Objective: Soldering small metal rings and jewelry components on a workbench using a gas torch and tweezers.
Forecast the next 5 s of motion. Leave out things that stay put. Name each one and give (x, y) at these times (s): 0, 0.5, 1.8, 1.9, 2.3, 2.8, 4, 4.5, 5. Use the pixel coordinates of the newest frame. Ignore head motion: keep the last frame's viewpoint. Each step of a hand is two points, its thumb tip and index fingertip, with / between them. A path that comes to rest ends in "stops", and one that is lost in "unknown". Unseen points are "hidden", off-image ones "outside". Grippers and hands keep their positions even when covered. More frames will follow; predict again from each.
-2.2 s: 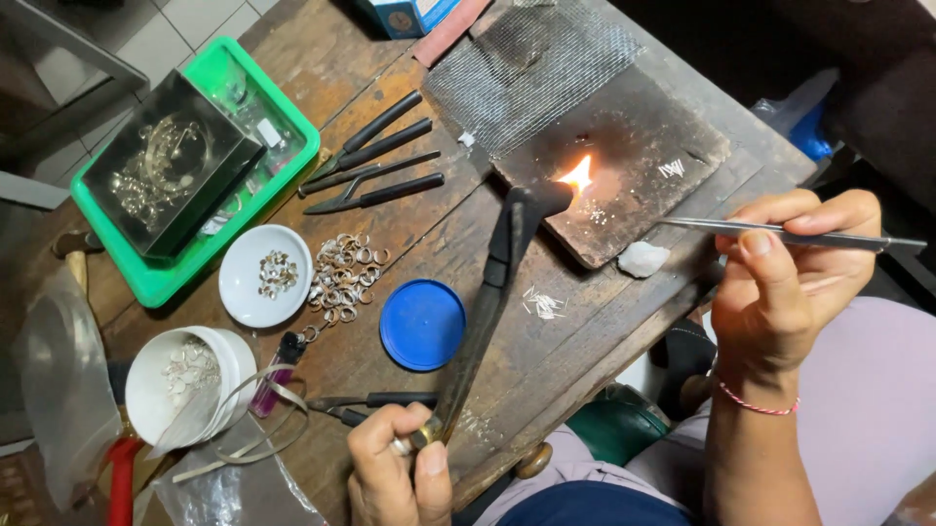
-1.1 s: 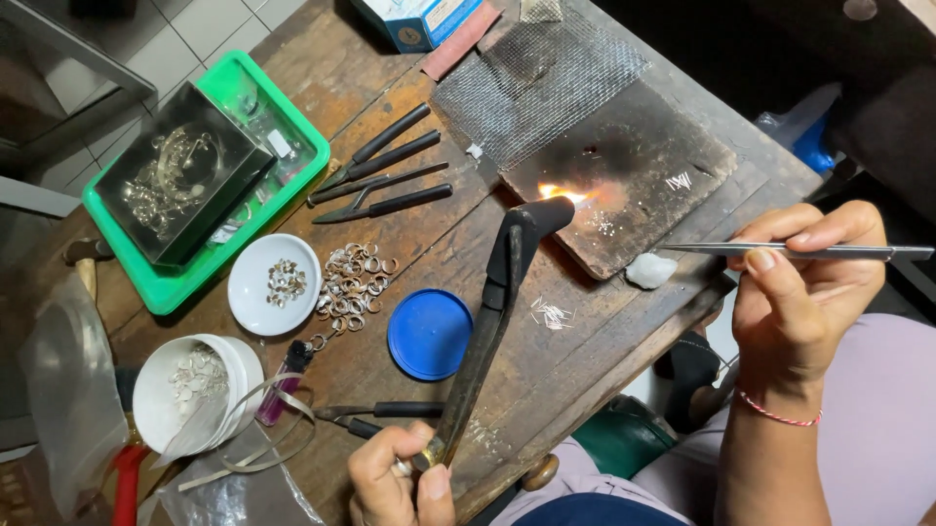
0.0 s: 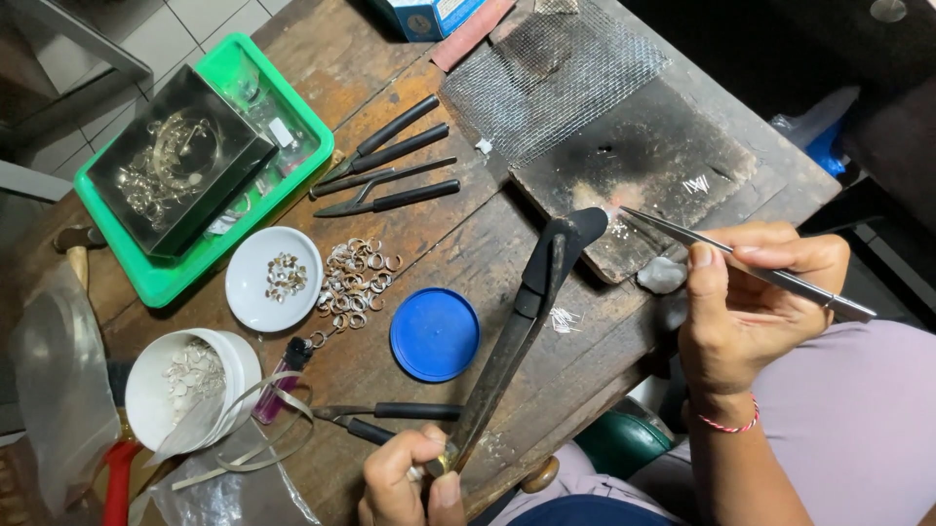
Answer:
black gas torch: (525, 324) (525, 325) (497, 327) (497, 326) (509, 322) stops
long metal tweezers: (752, 263) (753, 264) (870, 209) (874, 209) (748, 333) (696, 334) (701, 335) (725, 330) (708, 334)
left hand: (442, 469)/(432, 447) (444, 469)/(434, 443) (446, 468)/(425, 466) (448, 470)/(422, 463) (434, 481)/(419, 450) (428, 495)/(418, 454) (432, 488)/(423, 456) stops
right hand: (711, 240)/(758, 259) (713, 242)/(758, 261) (797, 184)/(864, 190) (799, 182)/(864, 188) (679, 326)/(744, 319) (646, 327)/(694, 331) (661, 343)/(689, 328) (678, 333)/(720, 326) (661, 338)/(693, 331)

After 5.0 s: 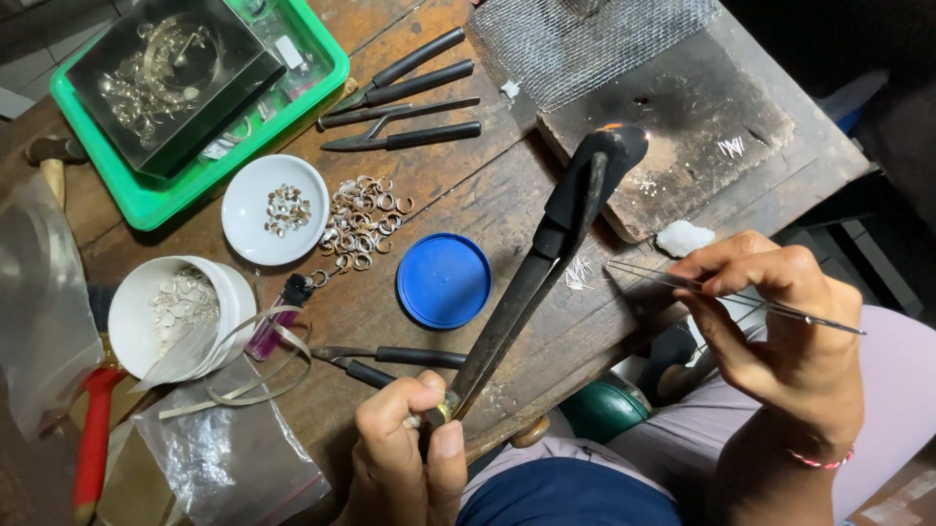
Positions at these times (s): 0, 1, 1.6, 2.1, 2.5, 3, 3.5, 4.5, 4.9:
black gas torch: (535, 275) (519, 270) (520, 273) (538, 277) (539, 278) (540, 279) (520, 277) (515, 270) (522, 269)
long metal tweezers: (734, 297) (747, 276) (810, 226) (796, 223) (795, 223) (797, 223) (844, 241) (747, 235) (742, 232)
left hand: (444, 433)/(436, 398) (446, 430)/(427, 392) (449, 420)/(430, 390) (458, 415)/(443, 389) (457, 418)/(438, 392) (459, 418)/(439, 389) (449, 418)/(428, 392) (439, 416)/(430, 390) (444, 412)/(437, 391)
right hand: (683, 299)/(721, 291) (700, 279)/(695, 283) (769, 200)/(815, 220) (756, 198)/(797, 215) (755, 197)/(798, 217) (756, 199)/(797, 219) (799, 237)/(839, 239) (715, 208)/(755, 230) (708, 205)/(748, 229)

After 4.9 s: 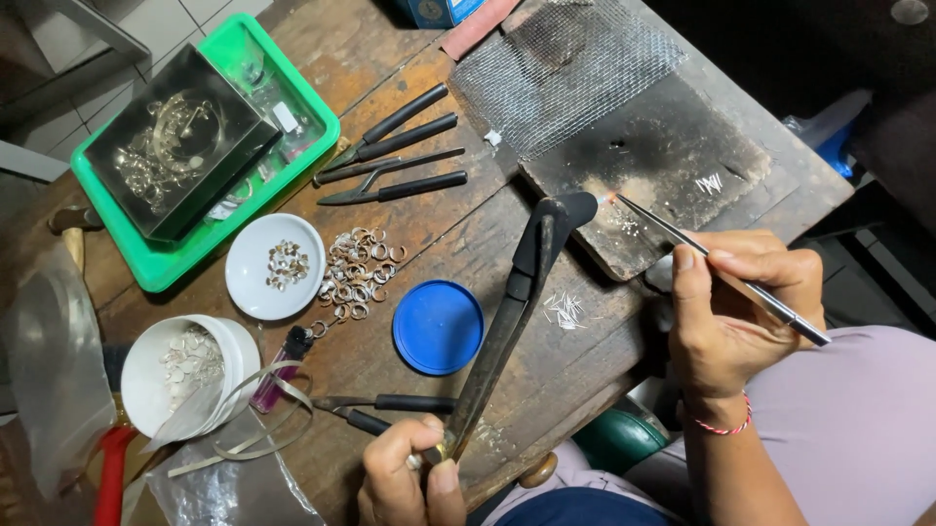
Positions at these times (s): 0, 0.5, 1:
long metal tweezers: (724, 270) (713, 266) (760, 276)
right hand: (689, 244)/(729, 268) (677, 242)/(713, 262) (731, 253)/(769, 272)

